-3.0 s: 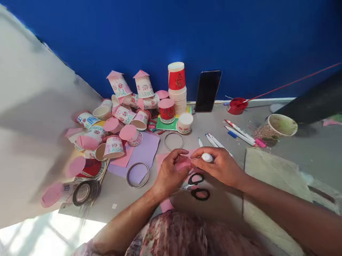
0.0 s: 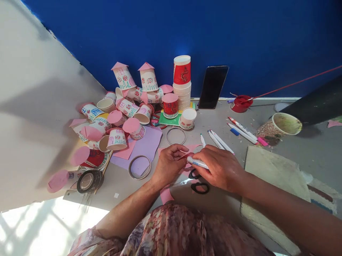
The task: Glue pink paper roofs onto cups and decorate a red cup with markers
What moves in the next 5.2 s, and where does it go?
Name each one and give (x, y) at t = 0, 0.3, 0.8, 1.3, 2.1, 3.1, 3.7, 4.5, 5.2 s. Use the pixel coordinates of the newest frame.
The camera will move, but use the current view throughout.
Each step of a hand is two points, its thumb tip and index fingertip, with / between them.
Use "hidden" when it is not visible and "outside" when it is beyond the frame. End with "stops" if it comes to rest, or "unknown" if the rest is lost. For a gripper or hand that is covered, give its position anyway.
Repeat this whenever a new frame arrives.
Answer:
white glue stick: (198, 163) (197, 162) (198, 159) (198, 162) (202, 159) (214, 141) (208, 149) (209, 148) (208, 176)
left hand: (193, 159)/(189, 152) (189, 159)/(186, 151) (193, 156)/(185, 147) (192, 158)/(185, 150) (192, 157)/(184, 149) (190, 150)/(185, 151) (191, 147)/(195, 153) (196, 152)/(198, 160) (189, 157)/(193, 154)
right hand: (194, 161)/(194, 161) (191, 162)/(192, 160) (191, 159)/(193, 157) (194, 161)/(193, 160) (195, 159)/(194, 156) (200, 151)/(204, 149) (195, 152)/(200, 158) (197, 152)/(203, 159) (201, 160)/(200, 164)

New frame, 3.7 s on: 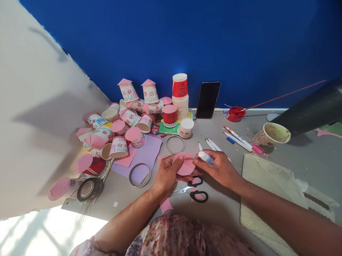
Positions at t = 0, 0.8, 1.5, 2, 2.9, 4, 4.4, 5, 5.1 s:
pink paper roof cone: (185, 166) (187, 168) (188, 168) (190, 172) (193, 173) (193, 175) (193, 173) (167, 171) (172, 165)
white glue stick: (206, 157) (206, 156) (206, 183) (208, 189) (207, 188) (206, 189) (205, 188) (209, 180) (209, 178)
left hand: (189, 155)/(193, 160) (194, 159)/(196, 168) (188, 165)/(191, 162) (186, 169)/(191, 165) (187, 177)/(195, 172) (191, 178)/(193, 173) (190, 178)/(196, 174) (182, 166)/(178, 162) (176, 158)/(177, 166)
right hand: (193, 159)/(198, 165) (195, 160)/(202, 166) (199, 167)/(199, 171) (202, 171)/(202, 176) (202, 171)/(201, 175) (199, 173)/(198, 173) (200, 171)/(198, 173) (204, 165)/(201, 167) (204, 163)/(202, 164)

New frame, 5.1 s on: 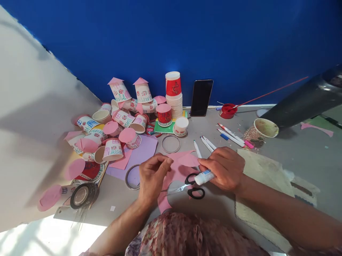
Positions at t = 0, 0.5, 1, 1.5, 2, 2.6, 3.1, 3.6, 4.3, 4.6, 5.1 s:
pink paper roof cone: (169, 166) (180, 158) (184, 159) (184, 163) (185, 161) (182, 161) (175, 161) (181, 166) (181, 164) (181, 166) (186, 159)
white glue stick: (205, 176) (204, 173) (205, 153) (203, 154) (203, 153) (197, 170) (200, 153) (190, 165) (190, 165) (188, 167) (184, 165)
left hand: (172, 158)/(173, 166) (186, 164)/(183, 167) (191, 169)/(188, 169) (188, 168)/(188, 167) (180, 157)/(184, 162) (168, 148)/(182, 154) (161, 147)/(179, 150) (169, 151)/(187, 154) (170, 156)/(190, 153) (168, 154)/(190, 154) (170, 150)/(182, 152)
right hand: (200, 161)/(198, 163) (198, 160)/(194, 163) (190, 163)/(196, 166) (189, 163)/(196, 167) (190, 164)/(197, 166) (187, 168)/(193, 165) (195, 153)/(193, 148) (185, 167)/(184, 162) (183, 164)/(183, 164) (181, 167)/(181, 164) (189, 167)/(183, 167)

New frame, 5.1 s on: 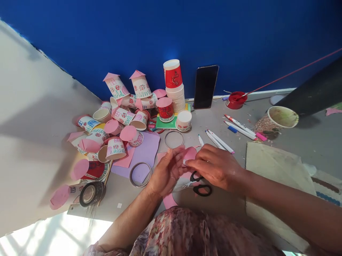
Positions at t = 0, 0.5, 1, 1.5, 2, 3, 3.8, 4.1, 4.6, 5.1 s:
pink paper roof cone: (190, 156) (181, 159) (184, 160) (185, 161) (186, 160) (186, 163) (187, 157) (187, 157) (188, 159) (187, 165)
white glue stick: (187, 163) (193, 164) (189, 158) (191, 159) (194, 159) (186, 160) (195, 161) (197, 161) (195, 159) (197, 152)
left hand: (172, 147)/(185, 148) (179, 153)/(186, 149) (174, 148)/(185, 152) (179, 153)/(189, 155) (179, 151)/(187, 157) (186, 155)/(192, 157) (186, 158)/(193, 158) (186, 156)/(194, 151) (187, 158)/(195, 150) (185, 154)/(192, 156)
right hand: (193, 165)/(187, 164) (192, 171)/(185, 169) (193, 161)/(191, 160) (192, 160)/(194, 161) (192, 159)/(195, 160) (189, 165)/(186, 161) (188, 162)/(191, 157) (190, 161)/(192, 156) (190, 158)/(195, 156) (196, 143)/(205, 159)

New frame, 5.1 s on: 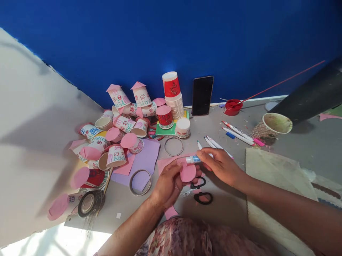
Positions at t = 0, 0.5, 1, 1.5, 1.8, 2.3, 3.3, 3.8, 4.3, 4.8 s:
pink paper roof cone: (188, 172) (181, 170) (173, 173) (171, 175) (171, 173) (177, 178) (193, 174) (193, 172) (187, 170) (188, 172)
white glue stick: (197, 159) (189, 165) (184, 169) (184, 171) (183, 170) (191, 175) (203, 156) (200, 152) (195, 168) (194, 168)
left hand: (185, 161)/(193, 162) (190, 170)/(190, 158) (189, 170)/(186, 164) (189, 173)/(185, 167) (187, 173)/(186, 166) (194, 179)/(190, 168) (184, 171)/(184, 173) (190, 169)/(194, 158) (192, 175)/(194, 162) (193, 165)/(197, 169)
right hand: (195, 150)/(205, 165) (194, 158)/(190, 167) (189, 175)/(191, 175) (191, 182)/(190, 174) (191, 179)/(193, 183) (190, 183)/(191, 180) (197, 160)/(204, 164) (196, 156)/(197, 158) (192, 170)/(189, 162) (191, 169)/(192, 165)

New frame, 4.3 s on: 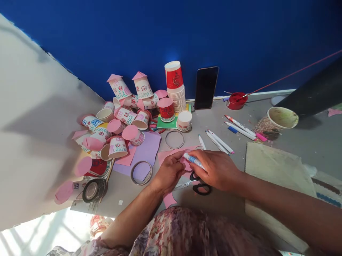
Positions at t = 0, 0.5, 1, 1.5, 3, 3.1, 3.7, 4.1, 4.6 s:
pink paper roof cone: (186, 162) (187, 163) (188, 160) (182, 157) (187, 158) (187, 158) (186, 157) (182, 155) (178, 158)
white glue stick: (194, 161) (193, 161) (196, 154) (204, 151) (195, 166) (195, 167) (204, 157) (203, 139) (202, 135)
left hand: (191, 166)/(193, 154) (193, 157)/(196, 161) (190, 161)/(194, 155) (184, 157)/(183, 146) (189, 169)/(188, 149) (188, 170)/(189, 150) (189, 170)/(192, 153) (185, 167)/(191, 156) (176, 150)/(189, 158)
right hand: (192, 162)/(188, 155) (190, 162)/(191, 158) (195, 150)/(195, 155) (198, 150)/(197, 151) (190, 165)/(189, 163) (189, 166)/(190, 164) (199, 156)/(199, 157) (202, 137)/(201, 139) (209, 138)/(203, 135)

